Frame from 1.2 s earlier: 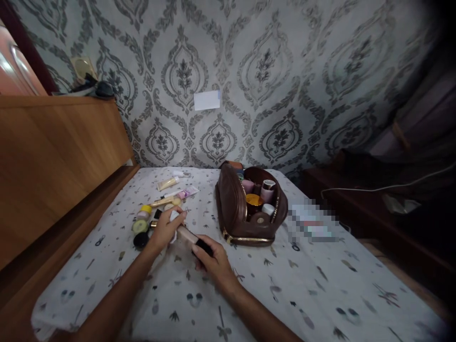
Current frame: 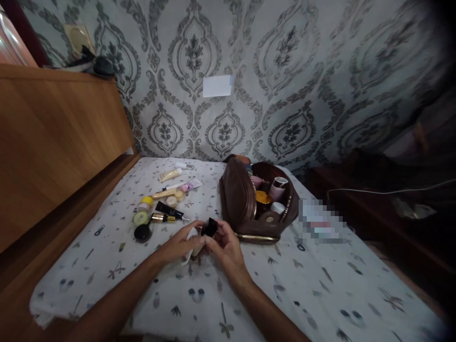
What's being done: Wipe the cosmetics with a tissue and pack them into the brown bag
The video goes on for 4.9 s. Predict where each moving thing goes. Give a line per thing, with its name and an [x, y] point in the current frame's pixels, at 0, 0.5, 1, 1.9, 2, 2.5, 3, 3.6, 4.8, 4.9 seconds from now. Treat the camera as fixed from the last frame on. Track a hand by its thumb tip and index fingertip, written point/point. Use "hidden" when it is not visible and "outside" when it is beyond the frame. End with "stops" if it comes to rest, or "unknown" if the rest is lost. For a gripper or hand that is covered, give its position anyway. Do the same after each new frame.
white tissue: [191, 239] [191, 240] [191, 240] [194, 244] [195, 247] [215, 242] [241, 200] [241, 195] stops
beige foundation bottle with black cap: [205, 233] [207, 233] [205, 235] [209, 241] [210, 245] [250, 240] [335, 192] [274, 147] [258, 151] [259, 150]
left hand: [205, 237]/[209, 226] [206, 249]/[208, 226] [207, 245]/[206, 230] [208, 250]/[208, 238] [211, 253]/[210, 240] [230, 254]/[234, 241] [260, 202]/[260, 198] [240, 189]/[257, 185] [241, 187]/[257, 181] [244, 186]/[260, 181]
right hand: [203, 235]/[207, 224] [203, 236]/[207, 225] [199, 244]/[205, 222] [203, 254]/[207, 237] [206, 259]/[210, 243] [240, 250]/[253, 239] [341, 191]/[343, 177] [273, 145]/[278, 135] [257, 149]/[260, 140] [258, 148]/[261, 139]

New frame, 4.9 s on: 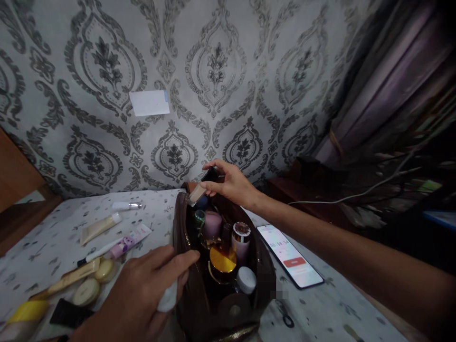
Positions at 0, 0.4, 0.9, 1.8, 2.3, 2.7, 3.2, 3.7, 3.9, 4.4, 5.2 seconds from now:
white tissue: [168, 297] [178, 225] [155, 232] [152, 237] [152, 238] [153, 239] [158, 239] [161, 244] [152, 251] [66, 301] outside
beige foundation bottle with black cap: [202, 187] [203, 188] [204, 192] [189, 198] [187, 204] hidden hidden hidden hidden hidden hidden
left hand: [176, 274]/[202, 253] [183, 218]/[199, 215] [160, 226]/[183, 220] [163, 228]/[181, 219] [163, 229]/[182, 218] [164, 230]/[183, 217] [168, 231]/[187, 217] [164, 237]/[190, 217] [157, 245]/[179, 220] [95, 285]/[96, 285] [52, 333]/[62, 328]
right hand: [199, 185]/[203, 171] [198, 189]/[201, 175] [202, 191]/[201, 178] [188, 205]/[184, 195] [188, 211]/[188, 201] [193, 204]/[191, 203] [195, 206]/[189, 209] [198, 205]/[191, 210] [198, 197]/[190, 199] [194, 294]/[202, 319] outside

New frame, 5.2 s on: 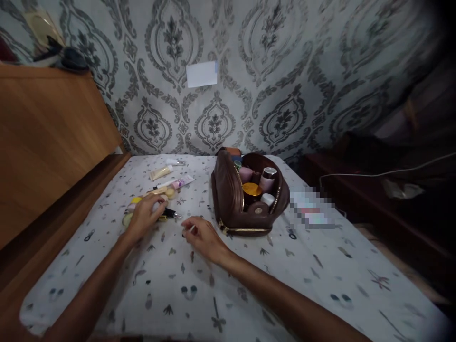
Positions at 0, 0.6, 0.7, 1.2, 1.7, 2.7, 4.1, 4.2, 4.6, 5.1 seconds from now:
white tissue: [156, 205] [180, 219] [183, 222] [164, 208] [160, 210] [149, 209] [184, 227] [183, 226] [176, 225] [171, 229]
black cosmetic tube: [168, 213] [159, 209] [161, 212] [178, 225] [178, 221] [169, 223] [206, 223] [208, 222] [206, 222] [199, 226]
left hand: [166, 202]/[165, 205] [181, 220]/[185, 213] [185, 221]/[188, 216] [165, 204]/[168, 208] [161, 197]/[165, 201] [157, 205]/[163, 203] [196, 235]/[192, 223] [195, 235]/[191, 222] [186, 221]/[186, 222] [175, 210]/[181, 223]
right hand: [184, 232]/[180, 227] [183, 224]/[179, 224] [185, 227]/[181, 229] [193, 235]/[192, 237] [189, 234]/[192, 238] [187, 245]/[191, 245] [204, 221]/[206, 219] [208, 219]/[210, 217] [219, 216]/[215, 212] [216, 226]/[209, 217]

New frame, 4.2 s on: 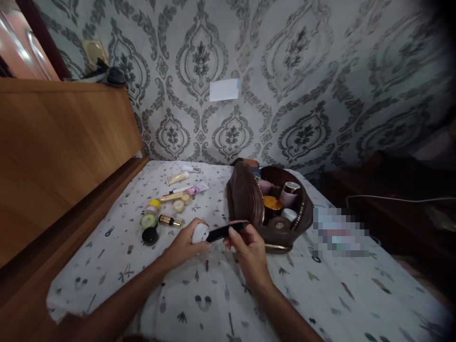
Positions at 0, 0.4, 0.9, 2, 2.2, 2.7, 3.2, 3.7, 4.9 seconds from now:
white tissue: [200, 233] [193, 231] [189, 234] [193, 226] [190, 227] [188, 227] [190, 226] [204, 219] hidden
black cosmetic tube: [224, 232] [223, 231] [218, 234] [214, 229] [202, 224] [197, 222] [196, 224] [301, 214] [269, 151]
left hand: [213, 243]/[208, 230] [204, 228]/[202, 229] [195, 215]/[198, 229] [199, 214]/[196, 209] [198, 215]/[195, 209] [199, 221]/[196, 216] [199, 223]/[198, 219] [214, 216]/[212, 215] unknown
right hand: [228, 228]/[228, 226] [240, 226]/[234, 222] [238, 235]/[232, 226] [222, 252]/[212, 239] [207, 249]/[199, 241] [201, 241]/[191, 235] [201, 241]/[191, 236] [348, 221]/[347, 214] [273, 143]/[277, 145]

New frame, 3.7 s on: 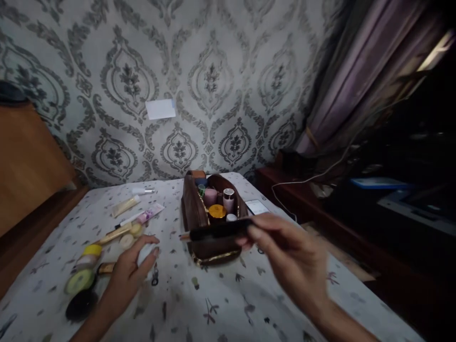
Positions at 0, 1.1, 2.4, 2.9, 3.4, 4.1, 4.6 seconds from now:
black cosmetic tube: [219, 231] [205, 163] [199, 177] [199, 179] [200, 180] hidden hidden
right hand: [250, 228]/[248, 222] [206, 156]/[209, 158] [201, 176]/[202, 177] [198, 176]/[200, 174] [200, 175]/[201, 174] [205, 191]/[202, 189] [204, 187]/[203, 187]

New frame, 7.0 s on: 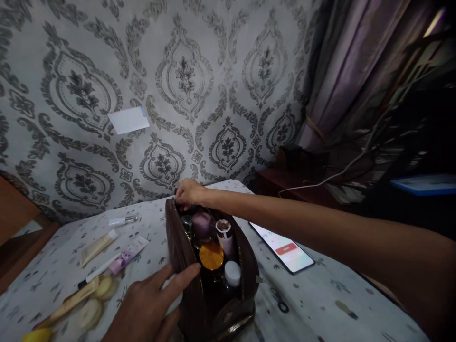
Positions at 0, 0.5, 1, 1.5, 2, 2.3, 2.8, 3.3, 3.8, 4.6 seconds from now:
small jar with yellow lid: [38, 336] [38, 336] [38, 336] [38, 336] [38, 336] [38, 336] [38, 336] [38, 336] [34, 340] outside
left hand: [163, 299]/[198, 265] [160, 302]/[193, 265] [161, 230]/[164, 206] [150, 245]/[155, 224] outside outside outside outside outside outside
right hand: [178, 203]/[175, 206] [182, 198]/[180, 201] [207, 194]/[204, 198] [233, 221]/[225, 222] unknown

